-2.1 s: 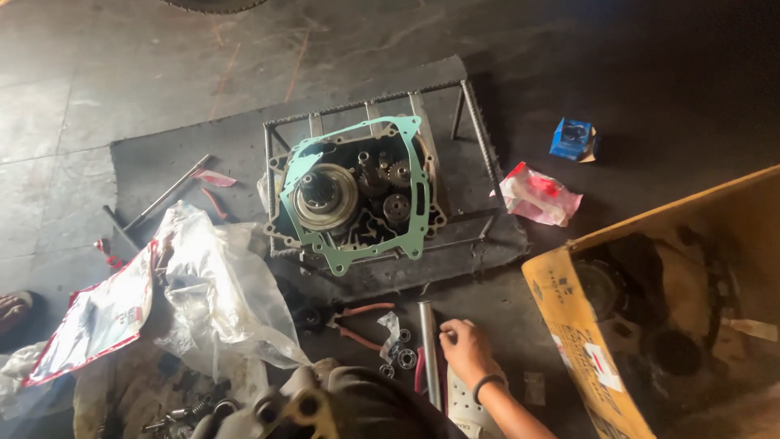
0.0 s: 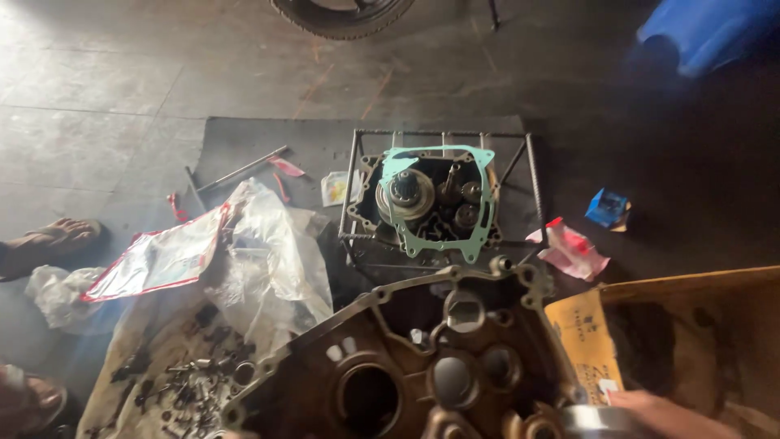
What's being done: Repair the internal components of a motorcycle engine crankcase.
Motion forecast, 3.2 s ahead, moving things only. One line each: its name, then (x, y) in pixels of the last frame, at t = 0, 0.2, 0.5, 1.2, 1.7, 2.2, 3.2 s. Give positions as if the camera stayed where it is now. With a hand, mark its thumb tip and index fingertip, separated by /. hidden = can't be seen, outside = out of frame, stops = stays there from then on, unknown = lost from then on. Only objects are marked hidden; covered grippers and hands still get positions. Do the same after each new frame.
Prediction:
metal crankcase half: hidden (444, 366) (419, 361) (416, 367) (411, 369) (417, 362) (404, 366)
steel ball bearing: (597, 422) (489, 391) (468, 373) (469, 373) (461, 374) (463, 368) (417, 389)
right hand: (616, 395)/(604, 403) (500, 394)/(503, 359) (476, 369)/(486, 338) (482, 372)/(488, 347) (457, 400)/(453, 386) (448, 381)/(476, 345) outside

